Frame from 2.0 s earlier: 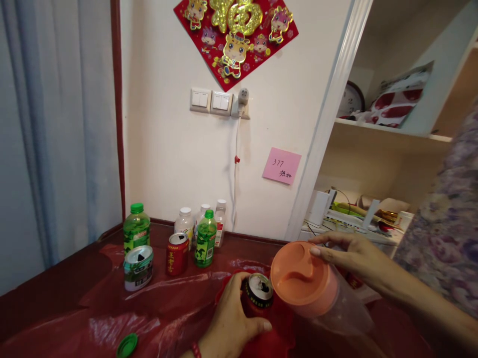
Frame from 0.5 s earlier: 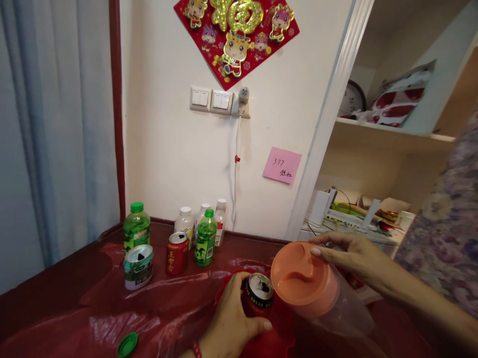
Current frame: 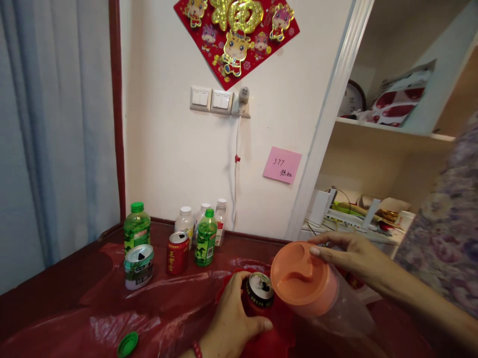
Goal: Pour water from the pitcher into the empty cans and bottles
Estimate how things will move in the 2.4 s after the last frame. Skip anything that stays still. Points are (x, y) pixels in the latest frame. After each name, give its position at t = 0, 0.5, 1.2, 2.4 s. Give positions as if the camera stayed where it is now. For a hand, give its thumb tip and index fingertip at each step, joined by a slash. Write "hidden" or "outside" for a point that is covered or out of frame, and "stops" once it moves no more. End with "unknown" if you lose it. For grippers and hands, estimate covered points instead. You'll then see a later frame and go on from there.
clear pitcher with orange lid: (320, 293) (320, 294) (319, 295) (336, 293)
red can with black top band: (258, 300) (258, 301) (257, 300) (251, 287)
left hand: (265, 328)/(255, 280) (264, 325)/(256, 279) (263, 325)/(255, 280) (259, 305)/(247, 268)
right hand: (307, 246)/(306, 249) (307, 246)/(306, 248) (309, 247)/(306, 250) (365, 262)/(354, 260)

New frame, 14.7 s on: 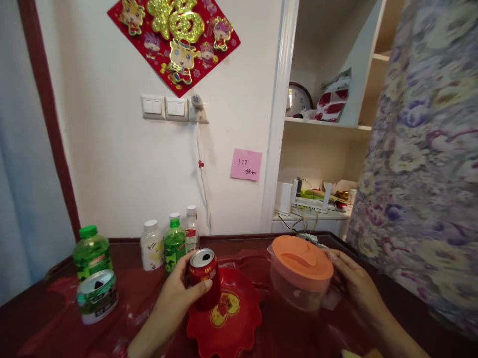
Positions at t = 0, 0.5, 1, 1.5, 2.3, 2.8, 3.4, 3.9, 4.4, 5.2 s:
clear pitcher with orange lid: (300, 275) (298, 275) (284, 273) (270, 280) (268, 279) (267, 279) (266, 280) (266, 280) (268, 278) (271, 277)
red can with yellow lettering: (205, 278) (208, 286) (210, 288) (209, 292) (214, 298) (215, 299) (216, 301) stops
left hand: (209, 276)/(198, 252) (213, 286)/(204, 258) (215, 293)/(208, 259) (214, 301)/(210, 263) (218, 311)/(216, 269) (219, 311)/(216, 270) (221, 314)/(217, 272) (222, 316)/(218, 274) stops

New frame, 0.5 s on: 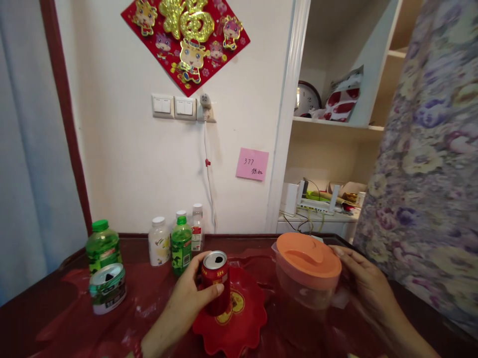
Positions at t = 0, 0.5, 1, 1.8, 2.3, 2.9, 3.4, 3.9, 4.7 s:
clear pitcher with orange lid: (307, 276) (293, 273) (279, 279) (277, 279) (276, 278) (274, 279) (275, 279) (277, 277) (280, 277)
red can with yellow lettering: (216, 281) (218, 284) (217, 288) (222, 294) (223, 295) (224, 297) stops
left hand: (221, 282)/(212, 254) (223, 289)/(216, 256) (222, 297)/(218, 260) (226, 306)/(223, 266) (226, 307)/(224, 267) (228, 310)/(224, 269) (229, 312)/(226, 271) stops
right hand: (333, 250)/(330, 248) (313, 227)/(313, 230) (286, 225)/(289, 232) (275, 224)/(280, 232) (269, 223)/(275, 232) (264, 227)/(271, 236) (261, 227)/(271, 236) (262, 227)/(270, 234) (265, 228)/(272, 235)

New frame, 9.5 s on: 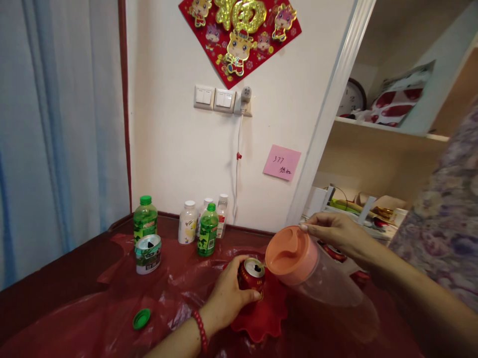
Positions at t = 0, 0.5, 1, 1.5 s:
clear pitcher with orange lid: (317, 274) (316, 276) (314, 278) (310, 282)

